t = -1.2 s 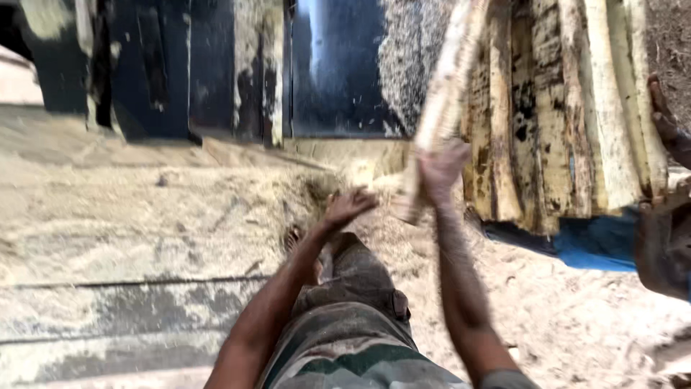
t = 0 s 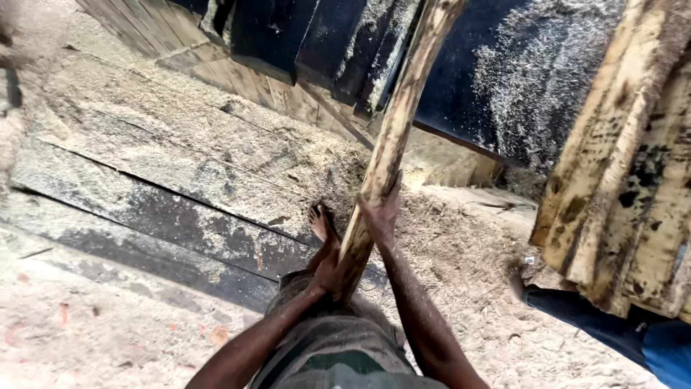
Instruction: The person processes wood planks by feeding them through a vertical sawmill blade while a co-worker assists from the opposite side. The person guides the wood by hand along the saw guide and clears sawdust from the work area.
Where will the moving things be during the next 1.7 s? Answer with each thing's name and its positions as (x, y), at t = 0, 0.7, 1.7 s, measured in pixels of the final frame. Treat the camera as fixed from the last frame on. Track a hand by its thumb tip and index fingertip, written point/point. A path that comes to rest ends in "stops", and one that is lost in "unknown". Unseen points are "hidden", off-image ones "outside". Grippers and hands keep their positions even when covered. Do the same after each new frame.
long narrow wood plank: (395, 130) (418, 76) (454, 6)
left hand: (349, 256)/(349, 251) (368, 208)/(362, 191) (436, 128)/(425, 79)
right hand: (354, 193)/(401, 170) (372, 138)/(425, 118) (442, 42)/(471, 27)

